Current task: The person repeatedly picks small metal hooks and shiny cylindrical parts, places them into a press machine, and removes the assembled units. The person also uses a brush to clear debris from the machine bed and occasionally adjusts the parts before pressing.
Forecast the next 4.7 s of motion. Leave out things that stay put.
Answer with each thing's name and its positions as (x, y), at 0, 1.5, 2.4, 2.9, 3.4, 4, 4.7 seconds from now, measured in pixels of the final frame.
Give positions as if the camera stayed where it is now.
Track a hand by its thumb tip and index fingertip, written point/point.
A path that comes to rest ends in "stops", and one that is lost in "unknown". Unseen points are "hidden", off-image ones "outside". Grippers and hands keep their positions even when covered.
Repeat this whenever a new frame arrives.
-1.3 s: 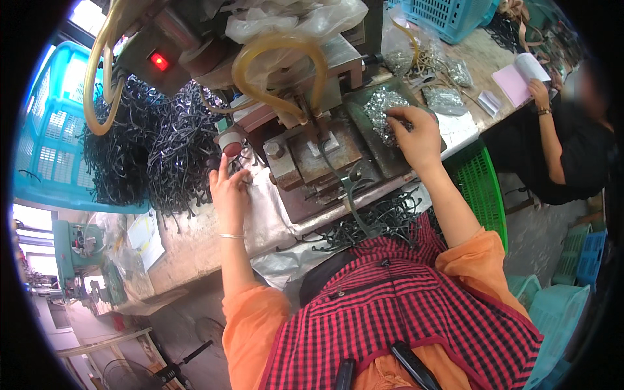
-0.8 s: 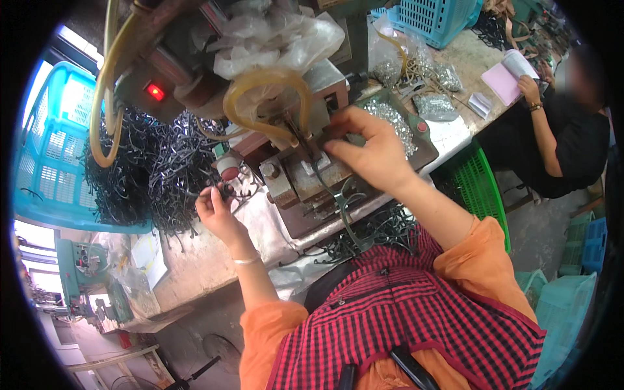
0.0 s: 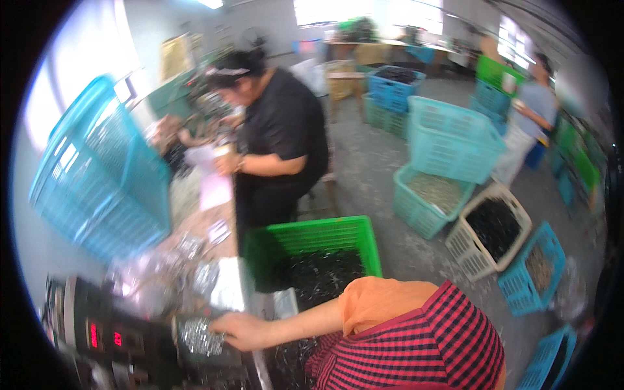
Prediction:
black branched plastic strap: hidden hidden outside (231, 387) (231, 353) (229, 367) (227, 382)
left hand: outside (264, 373)/(252, 372) outside outside (237, 387)/(226, 382) (212, 365)/(203, 359) outside/(225, 389)
right hand: (229, 338)/(213, 330) (255, 343)/(238, 338) (233, 343)/(222, 343) (233, 318)/(224, 314) (217, 312)/(211, 307) (196, 351)/(184, 345) (212, 328)/(207, 324)

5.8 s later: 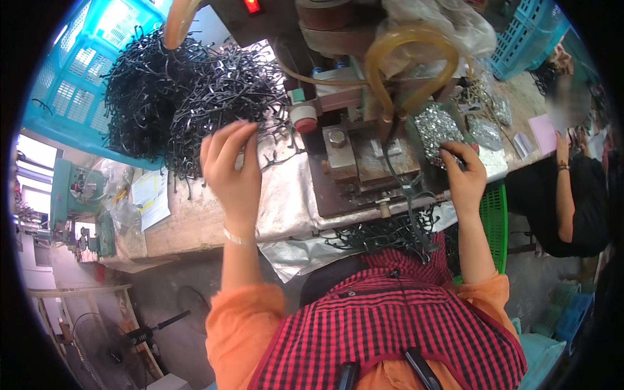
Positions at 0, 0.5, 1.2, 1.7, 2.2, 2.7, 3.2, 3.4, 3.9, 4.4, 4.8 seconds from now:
black branched plastic strap: hidden hidden (244, 143) (396, 203) (413, 211) (416, 215) (400, 192) (400, 192) (400, 192) hidden hidden
black branched plastic strap: hidden hidden hidden hidden hidden hidden (273, 148) (270, 143) (265, 147) (354, 177) (412, 189)
left hand: (256, 136)/(257, 131) (271, 125)/(267, 127) (223, 129)/(227, 133) (431, 223)/(415, 177) (440, 181)/(438, 162) (445, 183)/(447, 167) (270, 139)/(264, 140) (273, 133)/(266, 138) (240, 142)/(240, 141) (349, 186)/(343, 180) (393, 201)/(409, 201)
right hand: (444, 153)/(444, 146) (463, 175)/(463, 168) (390, 141)/(402, 98) (439, 146)/(443, 140) (453, 131)/(456, 127) (435, 127)/(437, 121) (433, 134)/(435, 124) (457, 150)/(458, 142) (394, 137)/(403, 107) (434, 150)/(436, 131) (446, 142)/(450, 137)

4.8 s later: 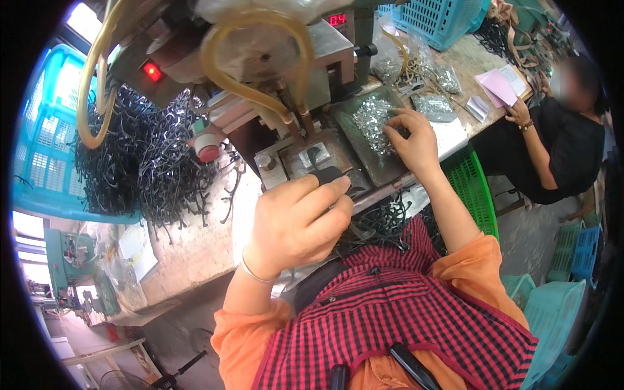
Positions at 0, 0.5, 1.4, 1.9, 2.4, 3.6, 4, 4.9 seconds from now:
black branched plastic strap: hidden hidden (224, 186) (240, 192) (342, 189) (339, 196) hidden hidden
black branched plastic strap: hidden hidden hidden hidden hidden (220, 176) (191, 160) (339, 195)
left hand: (333, 206)/(344, 203) (220, 194)/(213, 186) (215, 179)/(212, 179) (243, 195)/(227, 193) (337, 211)/(340, 203) (213, 165)/(210, 164) (176, 169)/(167, 160) (318, 219)/(317, 211)
right hand: (390, 130)/(393, 123) (396, 128)/(394, 120) (324, 141)/(325, 111) (322, 159)/(321, 114) (380, 136)/(382, 128) (342, 138)/(339, 114) (312, 154)/(318, 107) (390, 128)/(392, 123)

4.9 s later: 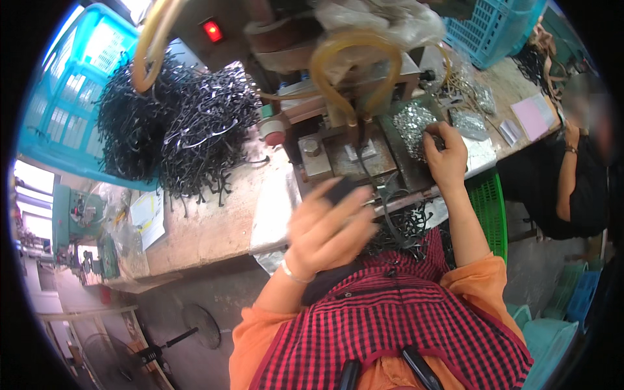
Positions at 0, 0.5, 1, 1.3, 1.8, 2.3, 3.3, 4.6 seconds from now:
black branched plastic strap: hidden hidden (248, 166) (229, 142) (352, 227) (362, 203) (357, 196) hidden
left hand: (354, 214)/(356, 205) (232, 146)/(233, 140) (244, 153)/(239, 154) (244, 144)/(230, 132) (356, 205)/(379, 208) (368, 177)/(398, 184) (245, 179)/(249, 171) (266, 155)/(258, 160)
right hand: (429, 137)/(431, 133) (428, 136)/(428, 129) (381, 129)/(382, 107) (363, 143)/(376, 100) (385, 144)/(380, 126) (443, 121)/(443, 111) (380, 149)/(382, 143) (354, 147)/(369, 111)

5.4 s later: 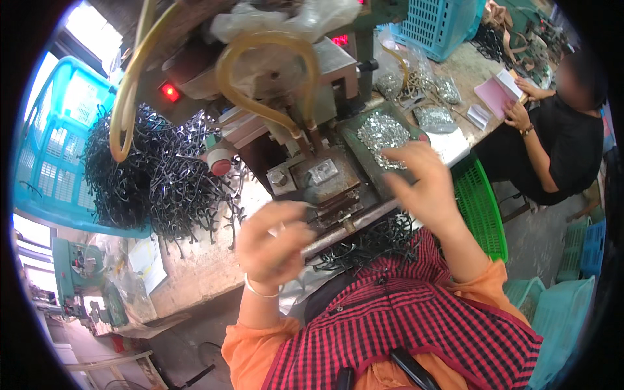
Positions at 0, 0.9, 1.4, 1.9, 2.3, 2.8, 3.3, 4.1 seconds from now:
black branched plastic strap: (297, 216) (348, 205) (348, 205) (348, 205) hidden hidden hidden hidden
black branched plastic strap: hidden (221, 222) (234, 215) (238, 200) (223, 186) (342, 205) (353, 205) hidden
left hand: (311, 234)/(302, 227) (330, 238)/(325, 226) (232, 216)/(229, 213) (229, 195)/(225, 194) (218, 196)/(193, 192) (337, 215)/(345, 213) (343, 221)/(353, 211) (223, 191)/(223, 182)
right hand: (392, 176)/(391, 151) (390, 132)/(390, 126) (390, 143)/(390, 136) (335, 157)/(338, 128) (328, 173)/(328, 132) (380, 144)/(383, 139) (380, 142)/(380, 138) (383, 162)/(382, 155)

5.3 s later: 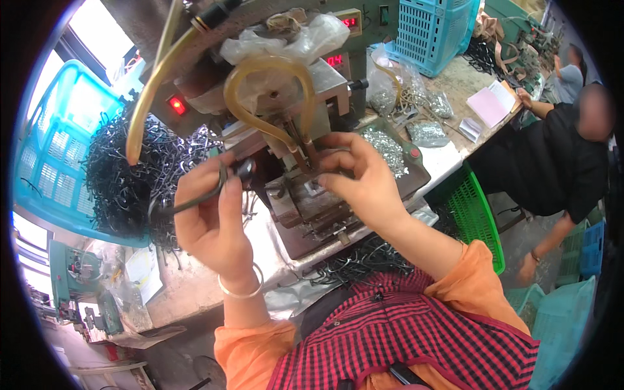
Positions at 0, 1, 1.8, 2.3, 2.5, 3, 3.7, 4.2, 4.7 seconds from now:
black branched plastic strap: (220, 182) (313, 223) (313, 214) hidden hidden hidden hidden hidden hidden
black branched plastic strap: hidden hidden hidden hidden (211, 182) (192, 179) (277, 207) (340, 226) (334, 220)
left hand: (234, 190)/(220, 183) (314, 206)/(336, 200) (220, 208)/(224, 202) (199, 205)/(199, 201) (220, 203)/(207, 203) (193, 182)/(183, 164) (238, 211)/(235, 188) (333, 209)/(357, 204) (341, 217)/(352, 206)
right hand: (323, 187)/(323, 140) (379, 155)/(379, 147) (376, 165)/(377, 160) (317, 177)/(319, 150) (305, 183)/(306, 148) (303, 184)/(306, 151) (310, 200)/(303, 160) (394, 176)/(398, 171) (359, 174)/(356, 162)

